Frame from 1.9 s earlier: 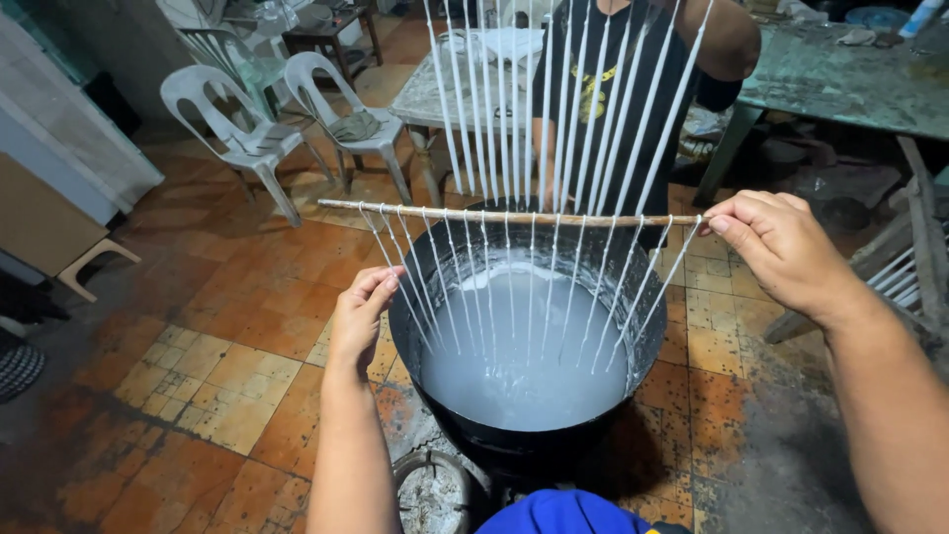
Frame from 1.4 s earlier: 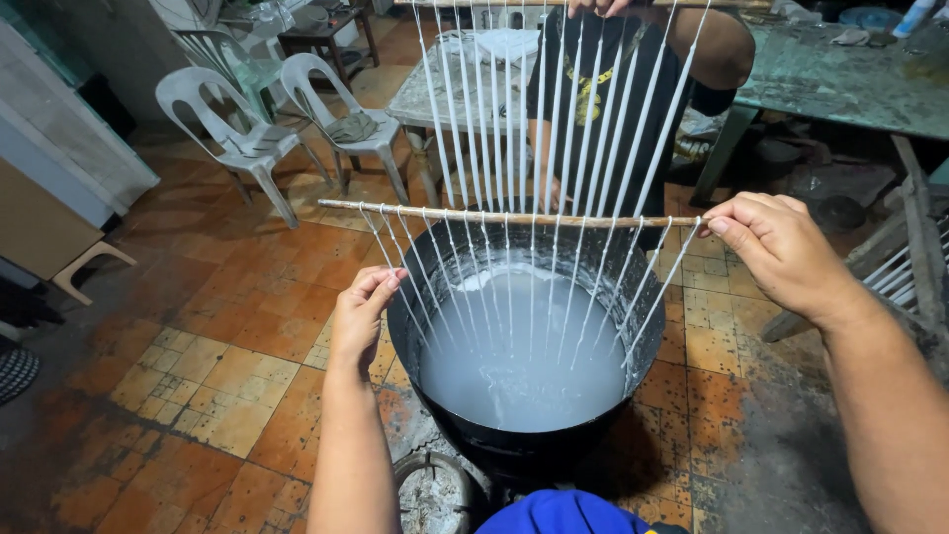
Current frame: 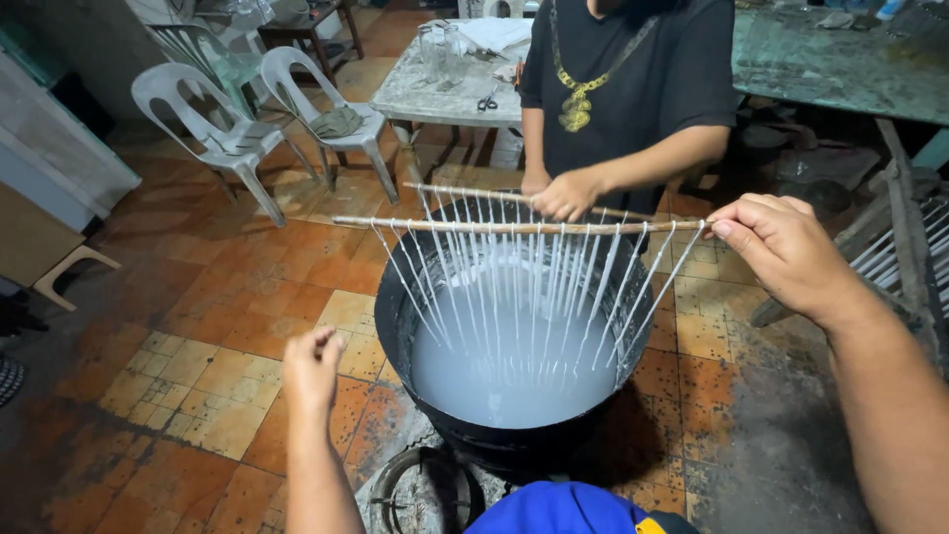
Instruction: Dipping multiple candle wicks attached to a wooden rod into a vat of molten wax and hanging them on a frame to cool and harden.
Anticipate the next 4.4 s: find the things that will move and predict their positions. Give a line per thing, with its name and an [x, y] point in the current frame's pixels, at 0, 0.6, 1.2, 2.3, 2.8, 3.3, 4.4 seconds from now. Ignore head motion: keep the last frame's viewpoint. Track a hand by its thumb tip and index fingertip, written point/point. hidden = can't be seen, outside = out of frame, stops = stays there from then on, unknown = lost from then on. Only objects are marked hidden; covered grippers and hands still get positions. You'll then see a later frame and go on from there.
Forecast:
wooden rod with thinly coated wicks: [531, 228] [534, 257] [518, 263] [508, 324] [515, 346] [514, 347] [507, 327]
left hand: [340, 338]/[332, 327] [481, 262]/[476, 243] [475, 262]/[479, 267] [493, 331]/[488, 328] [504, 347]/[501, 349] [504, 349]/[502, 349] [500, 329]/[496, 329]
right hand: [719, 224]/[708, 231] [691, 247]/[679, 256] [676, 253]/[667, 259] [634, 350]/[656, 349] [628, 366]/[657, 356] [630, 364]/[656, 353] [625, 367]/[649, 349]

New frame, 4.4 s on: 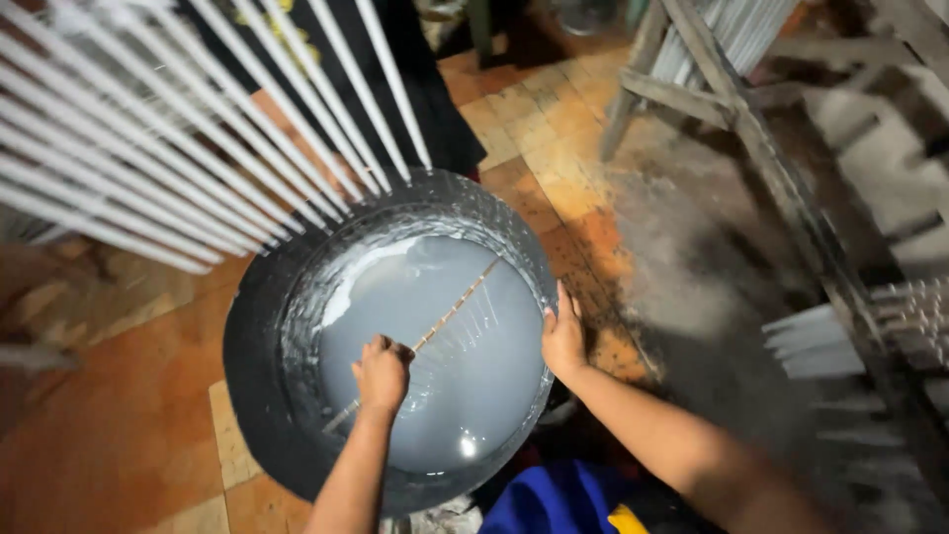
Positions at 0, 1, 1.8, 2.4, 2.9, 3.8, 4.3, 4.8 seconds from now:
wooden rod with thinly coated wicks: [418, 346] [332, 290] [283, 314] [247, 335] [265, 359] [393, 376] [425, 363] [439, 350]
left hand: [413, 355]/[409, 355] [290, 339]/[263, 349] [243, 364]/[182, 375] [208, 387]/[172, 395] [239, 398]/[180, 423] [373, 406]/[363, 413] [415, 379]/[410, 377] [433, 354]/[431, 355]
right hand: [549, 310]/[560, 280] [558, 293]/[559, 274] [561, 298]/[561, 278] [571, 300]/[569, 279] [574, 300]/[572, 280] [570, 302]/[571, 282] [569, 304]/[572, 282] [570, 313]/[570, 290]

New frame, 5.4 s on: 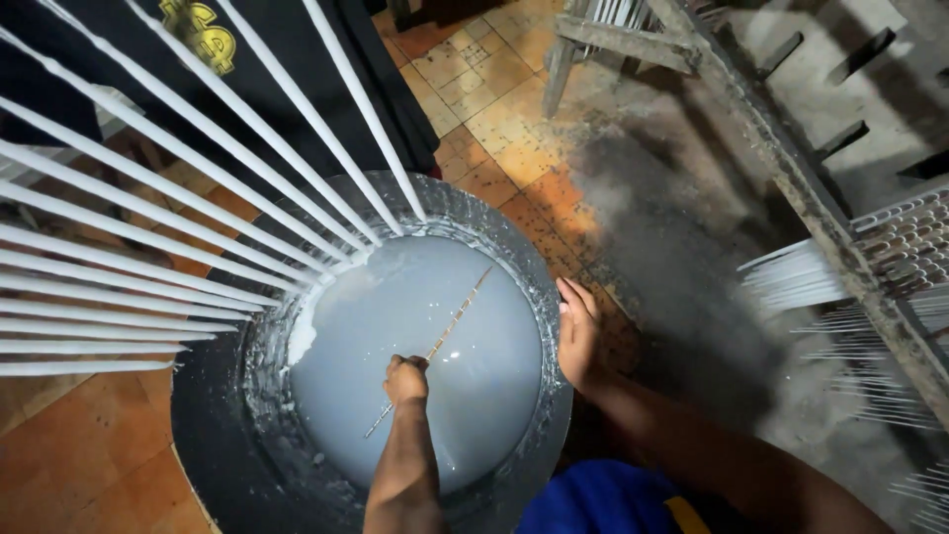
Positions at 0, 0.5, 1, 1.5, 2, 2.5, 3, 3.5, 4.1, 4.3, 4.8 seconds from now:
wooden rod with thinly coated wicks: [432, 353] [405, 363] [368, 383] [360, 416] [372, 517] [375, 496] [375, 502] [361, 458] [532, 435] [662, 425] [863, 470]
left hand: [429, 359]/[425, 361] [404, 368]/[401, 369] [354, 396]/[338, 401] [321, 475]/[305, 474] outside outside outside outside outside outside outside
right hand: [566, 302]/[557, 277] [553, 295]/[545, 270] [475, 301]/[469, 280] [422, 368]/[424, 335] [450, 408]/[456, 362] [446, 416]/[454, 372] [449, 416]/[457, 376] [470, 380]/[474, 344] [669, 297]/[675, 251] [819, 299]/[819, 255] outside

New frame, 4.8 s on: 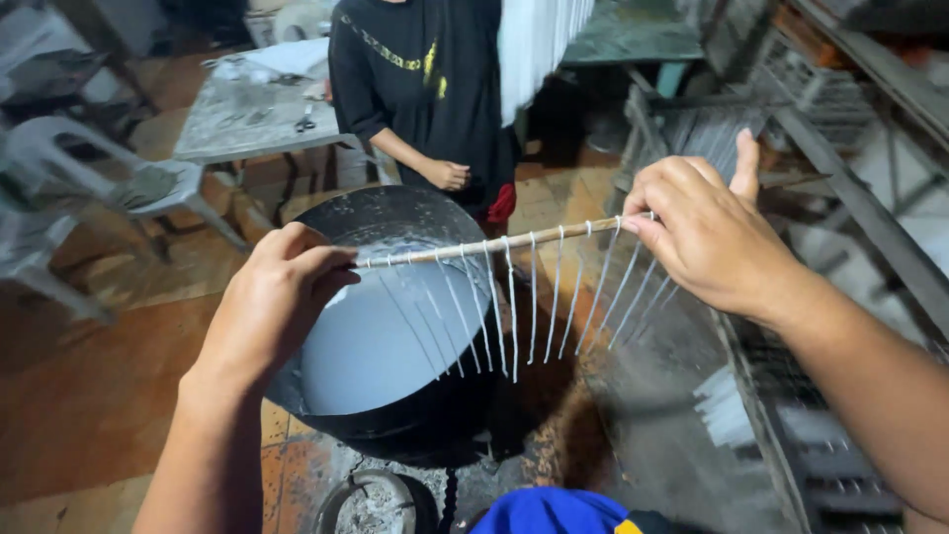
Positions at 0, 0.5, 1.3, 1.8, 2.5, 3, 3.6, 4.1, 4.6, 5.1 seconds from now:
wooden rod with thinly coated wicks: [507, 242] [601, 355] outside outside outside outside outside outside outside outside
left hand: [353, 278]/[354, 258] [409, 330]/[412, 326] [572, 498]/[609, 471] outside outside outside outside outside outside outside
right hand: [630, 224]/[637, 221] [711, 363]/[720, 363] unknown

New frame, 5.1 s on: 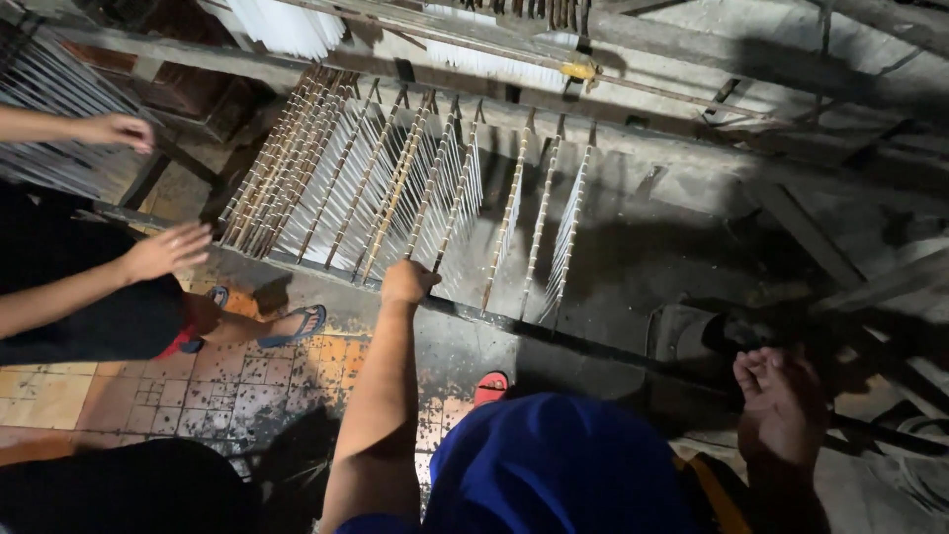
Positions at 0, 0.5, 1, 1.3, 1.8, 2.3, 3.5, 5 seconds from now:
left hand: [440, 279]/[429, 282] [438, 279]/[429, 288] [437, 279]/[429, 287] [434, 280]/[432, 291] [438, 277]/[433, 287] [404, 284]/[405, 290] [374, 270]/[369, 270] [374, 269]/[376, 271]
right hand: [779, 358]/[772, 355] [772, 360]/[762, 353] [768, 357]/[761, 353] [768, 354]/[761, 350] [767, 350]/[762, 347] [750, 344]/[738, 342] [669, 331]/[665, 329] [643, 369]/[652, 346]

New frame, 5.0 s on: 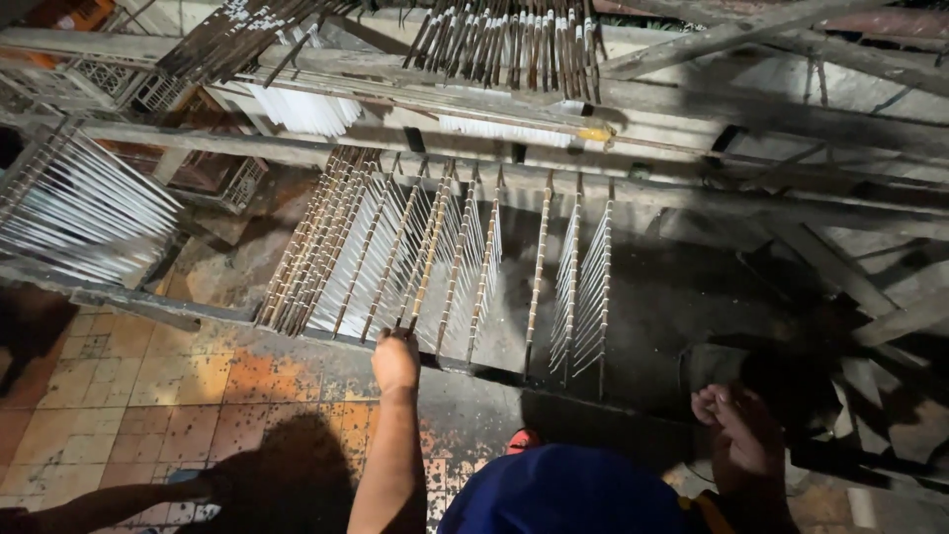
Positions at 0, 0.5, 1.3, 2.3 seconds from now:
right hand: [706, 426]/[715, 402] [742, 397]/[738, 388] [780, 406]/[772, 401] [752, 446]/[762, 415]

